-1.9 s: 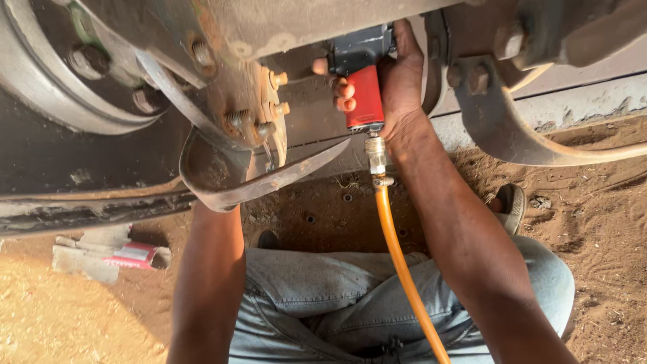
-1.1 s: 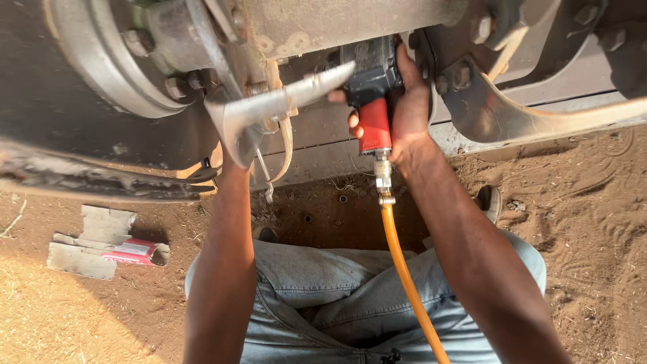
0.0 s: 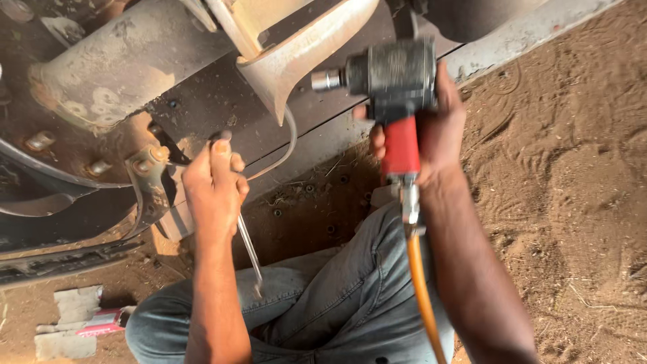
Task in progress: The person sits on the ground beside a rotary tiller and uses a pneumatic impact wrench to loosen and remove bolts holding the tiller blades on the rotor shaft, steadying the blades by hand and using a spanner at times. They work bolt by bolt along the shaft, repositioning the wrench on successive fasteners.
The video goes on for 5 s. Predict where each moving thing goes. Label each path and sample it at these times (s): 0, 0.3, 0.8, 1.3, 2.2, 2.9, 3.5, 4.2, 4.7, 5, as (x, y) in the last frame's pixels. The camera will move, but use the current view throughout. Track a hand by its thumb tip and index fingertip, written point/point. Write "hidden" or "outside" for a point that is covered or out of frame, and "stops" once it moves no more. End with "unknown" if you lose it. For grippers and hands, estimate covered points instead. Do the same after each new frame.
red and black pneumatic impact wrench with air hose: (396, 99) (372, 83) (366, 75) (363, 75) (364, 73) (369, 70) (358, 88) (343, 42) (335, 45) (330, 48)
steel ring spanner: (244, 231) (270, 191) (288, 184) (284, 186) (283, 187) (284, 188) (274, 200) (267, 166) (247, 168) (244, 170)
tiller rotor shaft with curved blades: (207, 25) (207, 25) (207, 25) (207, 25) (207, 25) (207, 25) (207, 25) (199, 26) (199, 41) (206, 46)
left hand: (224, 141)/(234, 140) (262, 112)/(266, 114) (270, 97)/(280, 116) (267, 104)/(269, 123) (265, 114)/(263, 121) (266, 108)/(272, 126) (257, 103)/(255, 118) (239, 57)/(252, 50) (217, 70)/(229, 64) (213, 67)/(239, 62)
right hand: (446, 61)/(374, 72) (407, 34)/(346, 66) (388, 27)/(335, 65) (386, 23)/(333, 57) (389, 24)/(339, 57) (396, 23)/(343, 57) (359, 54)/(347, 74) (374, 2)/(328, 16) (360, 11)/(316, 24) (354, 14)/(314, 27)

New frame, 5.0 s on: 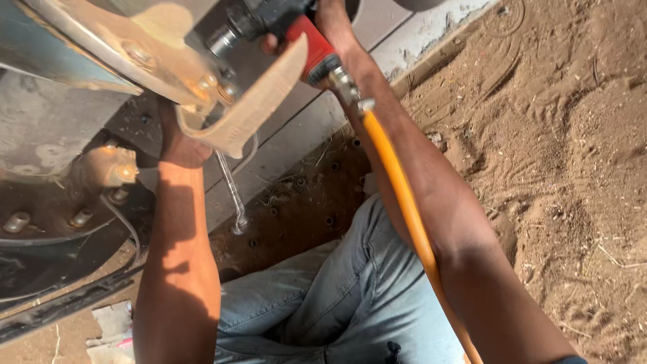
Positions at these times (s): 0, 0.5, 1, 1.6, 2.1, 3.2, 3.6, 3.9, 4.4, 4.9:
red and black pneumatic impact wrench with air hose: (288, 22) (282, 26) (270, 29) (282, 12) hidden (286, 23) (286, 7) (284, 2) (293, 10) (288, 10)
steel ring spanner: (227, 174) (234, 178) (229, 186) (250, 181) (228, 183) (267, 175) (269, 177) (262, 177) (260, 180) (247, 180)
tiller rotor shaft with curved blades: (142, 56) (126, 47) (119, 54) (125, 30) (141, 76) (146, 28) (156, 33) (156, 27) (143, 28) (153, 30)
left hand: (166, 71)/(195, 58) (168, 62)/(196, 52) (161, 56)/(188, 47) (172, 53)/(199, 43) (156, 73)/(181, 65) (171, 80)/(194, 73) (185, 73)/(207, 66) (178, 76)/(198, 68) (187, 83)/(194, 65) (192, 88)/(202, 71)
right hand: outside/(265, 1) outside/(255, 15) outside/(249, 21) outside/(249, 10) unknown

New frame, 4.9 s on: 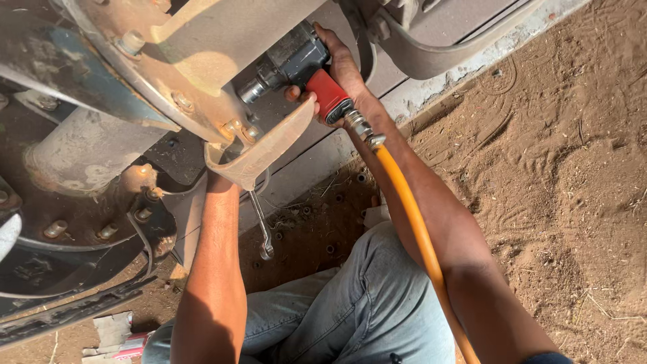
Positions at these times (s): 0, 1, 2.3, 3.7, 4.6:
red and black pneumatic impact wrench with air hose: (306, 67) (319, 70) (317, 86) (403, 189) (384, 197)
steel ring spanner: (256, 205) (262, 205) (247, 212) (277, 258) (234, 270)
tiller rotor shaft with curved blades: (192, 76) (187, 61) (189, 69) (199, 62) (186, 76)
left hand: (217, 121)/(228, 107) (235, 113)/(238, 107) (222, 129)/(228, 135) (215, 234)/(258, 219) (141, 261)/(196, 246)
right hand: (316, 21)/(282, 65) (326, 27)/(290, 72) (336, 43)/(293, 72) (455, 174)/(379, 171) (431, 177)/(366, 174)

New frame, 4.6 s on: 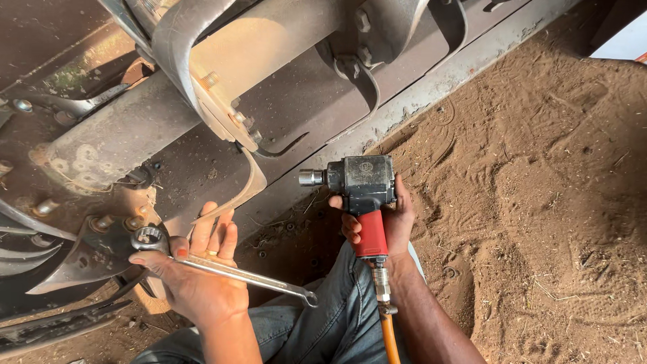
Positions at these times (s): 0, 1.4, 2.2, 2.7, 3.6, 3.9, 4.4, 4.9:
red and black pneumatic impact wrench with air hose: (365, 197) (333, 186) (325, 127) (322, 124) (313, 122) stops
steel ring spanner: (227, 270) (270, 215) (260, 215) (257, 219) stops
left hand: (135, 259)/(191, 247) (237, 145)/(251, 134) (232, 146)/(244, 140) (232, 153)/(246, 155) (235, 158)/(243, 161) (243, 162)/(244, 159) (230, 155)/(241, 157) (221, 161)/(223, 154)
right hand: (403, 177)/(349, 178) (358, 169)/(316, 175) (345, 103)/(301, 117) (340, 92)/(303, 120) (329, 93)/(294, 124) stops

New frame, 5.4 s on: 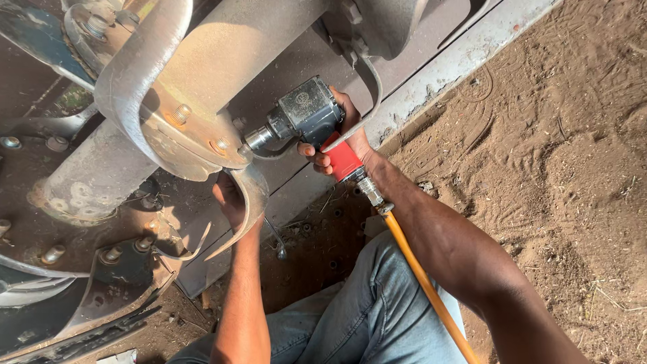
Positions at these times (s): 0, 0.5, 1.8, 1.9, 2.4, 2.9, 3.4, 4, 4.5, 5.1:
red and black pneumatic impact wrench with air hose: (315, 119) (314, 118) (316, 117) (316, 118) (341, 122) (366, 180) (324, 338) outside (235, 348) (265, 319)
steel ring spanner: (272, 229) (270, 231) (271, 233) (269, 232) (280, 261) (246, 251) (265, 319) (222, 341) (312, 250) (347, 295)
left hand: (244, 170)/(245, 165) (238, 171)/(236, 168) (233, 176)/(239, 177) (232, 176)/(238, 177) (248, 194)/(253, 191) (253, 254)/(259, 239) outside/(265, 322) outside/(234, 346) (240, 338)/(215, 306) (263, 306)/(252, 303)
right hand: (333, 84)/(292, 122) (332, 84)/(295, 120) (334, 85)/(300, 121) (336, 85)/(301, 121) (366, 95)/(321, 124) (384, 151)/(341, 164) (364, 296)/(349, 343) (285, 272)/(275, 243) (320, 258)/(327, 246) (412, 337)/(395, 319)

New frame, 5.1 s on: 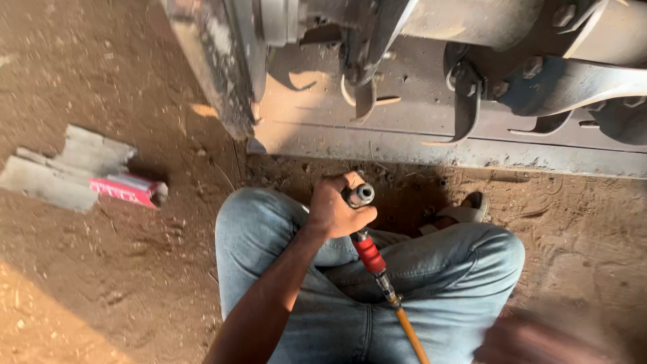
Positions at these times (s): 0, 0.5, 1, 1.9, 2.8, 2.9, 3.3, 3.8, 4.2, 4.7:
red and black pneumatic impact wrench with air hose: (362, 217) (365, 220) (365, 224) (361, 223) (383, 214) (388, 226) (440, 198) (496, 230) (503, 239) (502, 234)
steel ring spanner: (450, 244) (526, 309) (494, 281) (456, 247) hidden hidden hidden hidden outside outside
tiller rotor shaft with curved blades: (546, 22) (546, 22) (546, 22) (546, 22) (546, 22) (546, 22) (546, 22) (546, 22) (546, 22) (559, 11)
right hand: (491, 298)/(487, 280) (581, 292)/(587, 270) (513, 291)/(516, 270) (443, 288)/(430, 296) (401, 240)/(389, 225) (418, 244)/(408, 227) (457, 196)/(432, 195) (544, 235)/(484, 204) (553, 245)/(493, 212) (552, 239)/(490, 211)

